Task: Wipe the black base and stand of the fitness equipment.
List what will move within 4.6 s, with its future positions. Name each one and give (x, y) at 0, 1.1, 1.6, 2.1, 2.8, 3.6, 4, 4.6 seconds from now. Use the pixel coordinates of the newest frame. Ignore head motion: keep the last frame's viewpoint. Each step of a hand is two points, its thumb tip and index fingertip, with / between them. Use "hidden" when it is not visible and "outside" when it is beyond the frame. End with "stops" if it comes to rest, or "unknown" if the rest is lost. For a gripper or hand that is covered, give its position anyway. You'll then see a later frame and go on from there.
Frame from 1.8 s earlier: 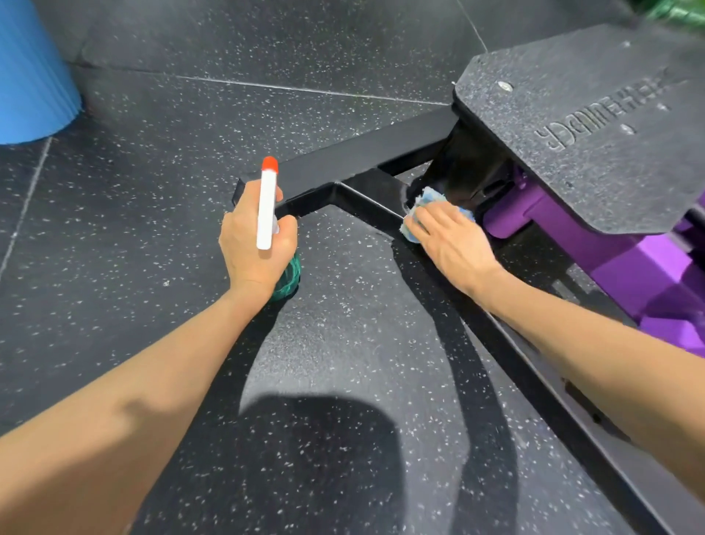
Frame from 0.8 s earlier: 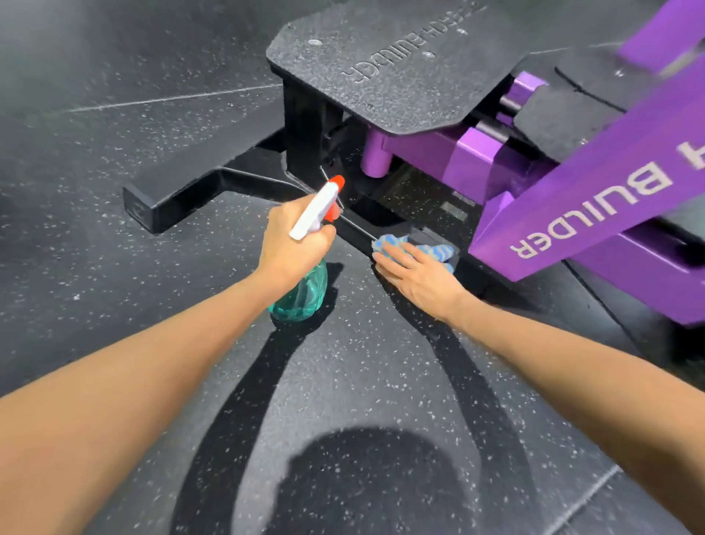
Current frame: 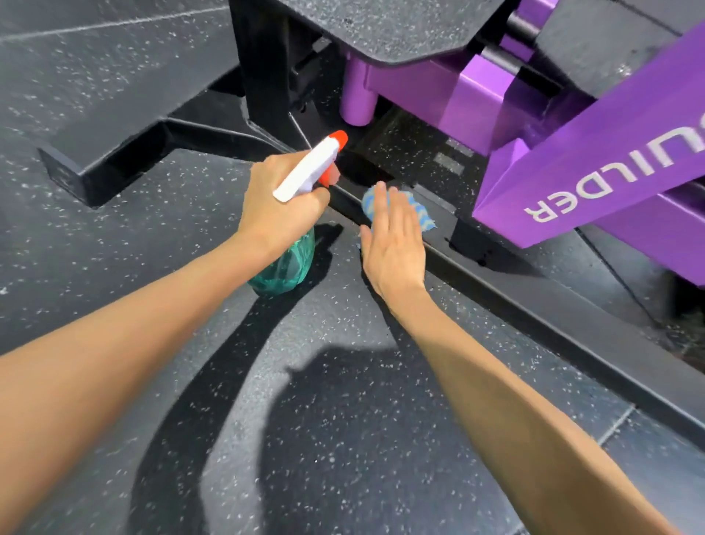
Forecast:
green spray bottle with white and orange trigger head: (292, 223) (357, 238) (437, 314) (568, 342) (689, 330) outside outside outside
blue striped cleaning cloth: (398, 212) (443, 252) (598, 353) (572, 327) (626, 362) outside outside outside
left hand: (315, 196)/(328, 187) (380, 218)/(404, 204) (485, 310)/(495, 286) (628, 346)/(631, 339) outside outside outside outside
right hand: (373, 236)/(392, 196) (423, 259)/(445, 217) (571, 356)/(618, 320) (547, 349)/(580, 295) (645, 385)/(677, 337) outside outside outside

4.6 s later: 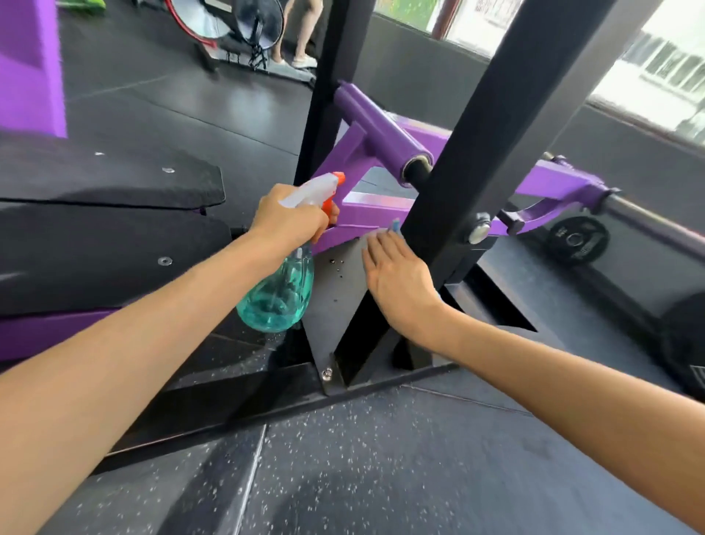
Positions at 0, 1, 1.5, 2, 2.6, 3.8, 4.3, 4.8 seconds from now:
green spray bottle with white and orange trigger head: (286, 259) (290, 127) (267, 97) (237, 129) (183, 161) stops
blue striped cleaning cloth: (397, 237) (398, 128) (386, 126) (385, 117) (373, 113) (301, 206) (316, 197) (297, 243)
left hand: (317, 227)/(343, 210) (315, 87)/(343, 55) (293, 62)/(329, 27) (268, 93)/(300, 65) (201, 129)/(212, 99) (202, 131)/(213, 88) (199, 128)/(210, 83) (199, 122)/(208, 88)
right hand: (390, 253)/(384, 212) (371, 117)/(392, 101) (377, 105)/(391, 102) (362, 96)/(380, 85) (349, 108)/(370, 92) (292, 220)/(279, 199) (324, 192)/(370, 196) (322, 234)/(330, 212)

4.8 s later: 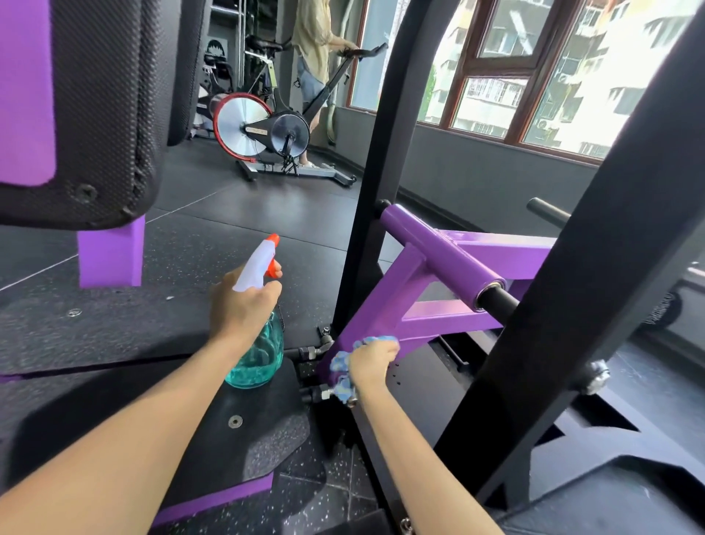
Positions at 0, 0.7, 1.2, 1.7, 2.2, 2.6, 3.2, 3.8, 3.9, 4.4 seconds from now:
green spray bottle with white and orange trigger head: (256, 318) (255, 316) (254, 317) (254, 317) (254, 324) (265, 336) (445, 336) (390, 347) (391, 335) (407, 356)
blue striped cleaning cloth: (357, 365) (400, 346) (365, 386) (350, 360) (369, 301) (442, 255) (563, 191) (595, 303) (615, 169) (606, 255)
left hand: (272, 281)/(279, 247) (268, 282)/(275, 248) (270, 280)/(276, 238) (267, 281)/(277, 242) (274, 289)/(282, 258) (288, 292)/(295, 279) (528, 278)/(554, 291) (471, 271)/(466, 277) (468, 248)/(467, 264) (465, 289)/(469, 302)
right hand: (383, 355)/(386, 327) (401, 352)/(419, 326) (376, 382)/(383, 362) (334, 377)/(334, 376) (373, 313)/(368, 309) (430, 269)/(430, 235) (602, 230)/(565, 167) (554, 299)/(532, 266) (622, 200)/(590, 174) (541, 305)/(525, 269)

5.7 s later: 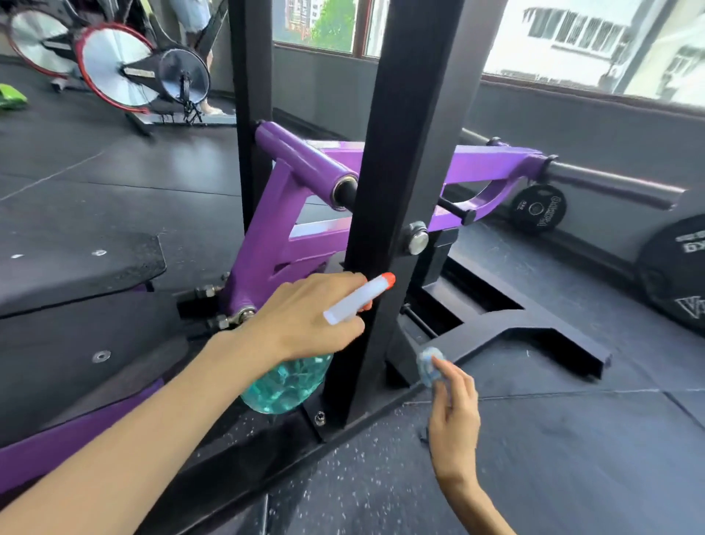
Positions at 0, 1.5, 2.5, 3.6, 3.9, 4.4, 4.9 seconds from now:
green spray bottle with white and orange trigger head: (305, 353) (306, 399) (326, 396) (293, 402) (279, 411) (267, 407) (247, 417)
blue striped cleaning cloth: (432, 381) (418, 367) (413, 356) (369, 402) (360, 384) (364, 281) (341, 397)
left hand: (353, 315)/(363, 305) (332, 368)/(333, 355) (338, 366)/(343, 375) (304, 368)/(324, 350) (292, 377)/(312, 357) (282, 370)/(299, 345) (265, 379)/(282, 361)
right hand: (440, 376)/(432, 353) (397, 376)/(418, 350) (422, 348)/(409, 338) (357, 414)/(377, 385) (350, 397)/(374, 371) (354, 309)/(336, 289) (340, 412)/(312, 388)

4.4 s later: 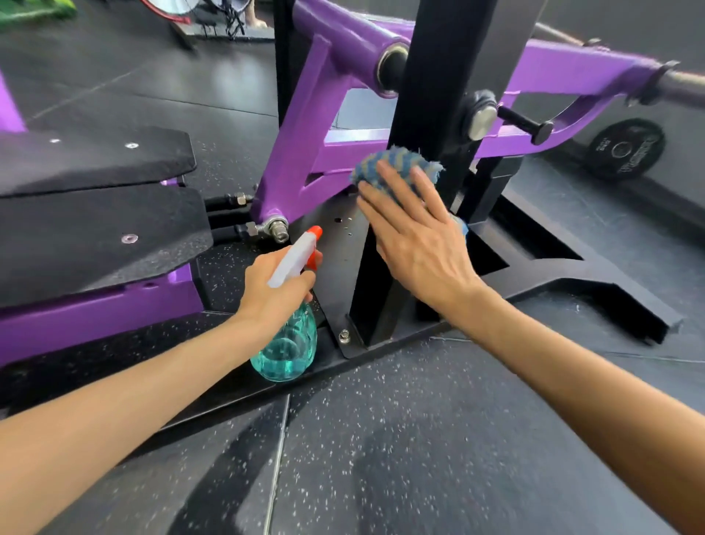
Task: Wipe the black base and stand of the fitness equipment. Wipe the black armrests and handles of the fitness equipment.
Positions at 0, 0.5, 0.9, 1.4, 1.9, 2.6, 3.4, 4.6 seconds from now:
green spray bottle with white and orange trigger head: (286, 311) (266, 318) (247, 342) (196, 360) (244, 250) outside hidden hidden
blue striped cleaning cloth: (402, 182) (365, 317) (383, 265) (317, 329) (366, 266) hidden hidden hidden
left hand: (304, 278)/(323, 253) (286, 283)/(304, 267) (272, 305)/(289, 293) (227, 321)/(247, 312) (279, 218)/(302, 209) outside unknown
right hand: (387, 214)/(368, 190) (363, 332)/(335, 304) (360, 298)/(345, 255) (329, 365)/(319, 327) (340, 290)/(329, 258) unknown

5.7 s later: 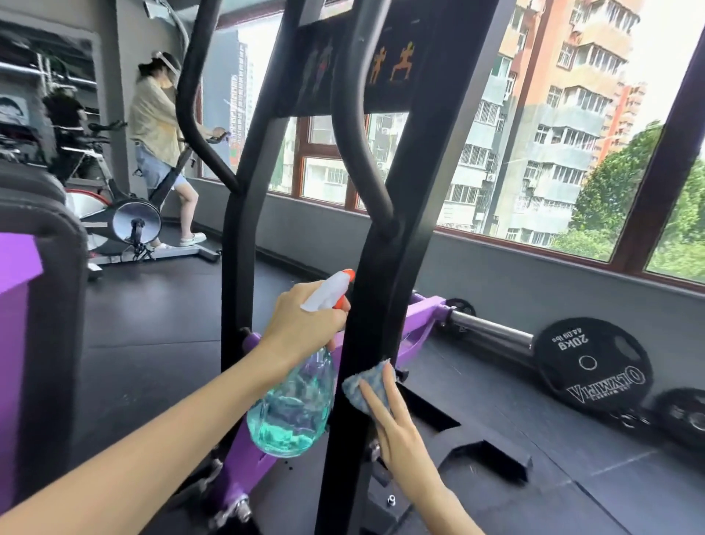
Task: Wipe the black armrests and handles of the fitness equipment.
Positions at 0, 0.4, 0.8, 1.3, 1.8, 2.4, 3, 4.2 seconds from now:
green spray bottle with white and orange trigger head: (302, 370) (327, 346) (397, 246) (457, 23) outside outside outside outside
blue striped cleaning cloth: (369, 389) (399, 224) (437, 86) outside outside (369, 113) (345, 46) outside
left hand: (334, 310)/(344, 316) (358, 288)/(372, 292) (407, 192)/(427, 185) (463, 10)/(478, 5) outside outside outside outside
right hand: (388, 420)/(368, 372) (412, 247)/(401, 215) (450, 104)/(433, 82) outside outside (367, 135)/(323, 117) (354, 24)/(332, 43) outside

